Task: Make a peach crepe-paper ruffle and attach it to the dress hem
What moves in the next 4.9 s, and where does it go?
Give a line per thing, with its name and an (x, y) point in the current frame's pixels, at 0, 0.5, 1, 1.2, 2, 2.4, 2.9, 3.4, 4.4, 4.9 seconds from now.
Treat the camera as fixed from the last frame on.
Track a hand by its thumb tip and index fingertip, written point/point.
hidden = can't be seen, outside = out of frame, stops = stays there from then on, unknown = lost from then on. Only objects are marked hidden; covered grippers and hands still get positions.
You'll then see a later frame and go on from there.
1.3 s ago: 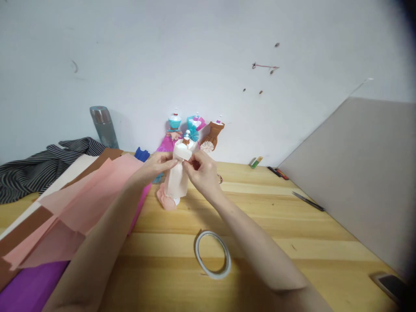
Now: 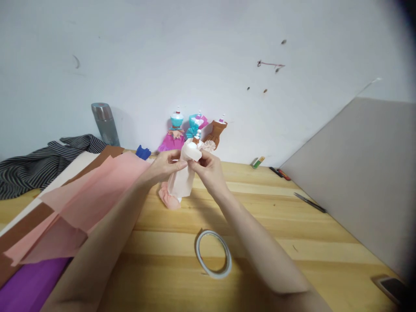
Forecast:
left hand: (188, 164)/(192, 158) (189, 162)/(188, 162) (190, 165)/(193, 161) (189, 163)/(190, 163) (192, 167)/(194, 161) (190, 167)/(193, 163) (192, 165)/(191, 164) stops
right hand: (188, 161)/(193, 164) (190, 162)/(196, 167) (194, 163)/(194, 163) (190, 162)/(198, 167) (193, 163)/(193, 165) (193, 163)/(198, 169) stops

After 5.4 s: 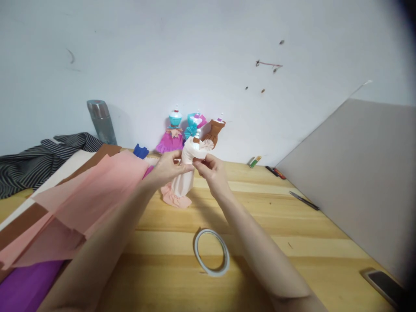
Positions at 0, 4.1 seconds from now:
white tape roll: (211, 252) (216, 278)
right hand: (195, 163)/(195, 164) (223, 242)/(216, 242)

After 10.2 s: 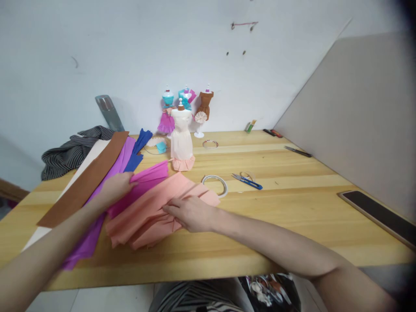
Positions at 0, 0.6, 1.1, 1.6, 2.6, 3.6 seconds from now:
mini mannequin in cream dress with peach ruffle: (182, 139) (182, 139) (182, 139) (180, 139) (188, 130) (189, 130)
peach crepe paper sheet: (158, 211) (164, 196) (171, 198) (168, 199) (167, 199) (178, 191)
magenta crepe paper: (131, 178) (105, 167) stops
right hand: (181, 220)/(164, 210) (177, 212)/(173, 196) (188, 141)/(194, 122) (177, 104)/(181, 108) (190, 97)/(192, 97) (217, 182)/(208, 181)

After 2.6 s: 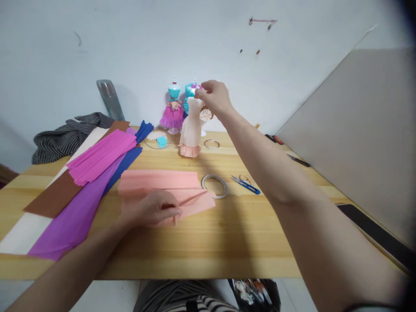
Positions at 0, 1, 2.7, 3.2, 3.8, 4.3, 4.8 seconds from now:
white tape roll: (214, 185) (217, 186) (228, 173) stops
peach crepe paper sheet: (165, 195) (177, 188) hidden (179, 191) (177, 197) (177, 190) (179, 191)
blue thread snips: (246, 185) hidden (250, 181) (271, 178) (242, 209) (233, 204) (247, 191)
left hand: (179, 209)/(175, 218) (168, 183)/(167, 180) unknown
right hand: (199, 91)/(201, 91) (217, 182)/(208, 181) (256, 186)/(253, 179) (266, 172)/(266, 174) (227, 206)/(224, 204) (222, 202)/(231, 207) (231, 190)/(235, 189)

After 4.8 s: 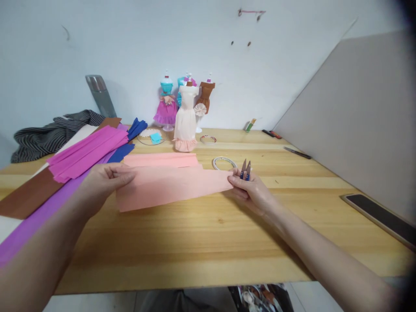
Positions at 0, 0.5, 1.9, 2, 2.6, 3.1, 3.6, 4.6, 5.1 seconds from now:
blue thread snips: (245, 172) (238, 175) (254, 173) (250, 173) (241, 174) (239, 173) (238, 174) (235, 175) (233, 177)
right hand: (228, 178)/(233, 179) (223, 178)/(231, 182) (237, 175)/(232, 179) (231, 177)/(232, 179) (224, 180)/(225, 178) (222, 181)/(226, 184) (222, 180)/(226, 183) stops

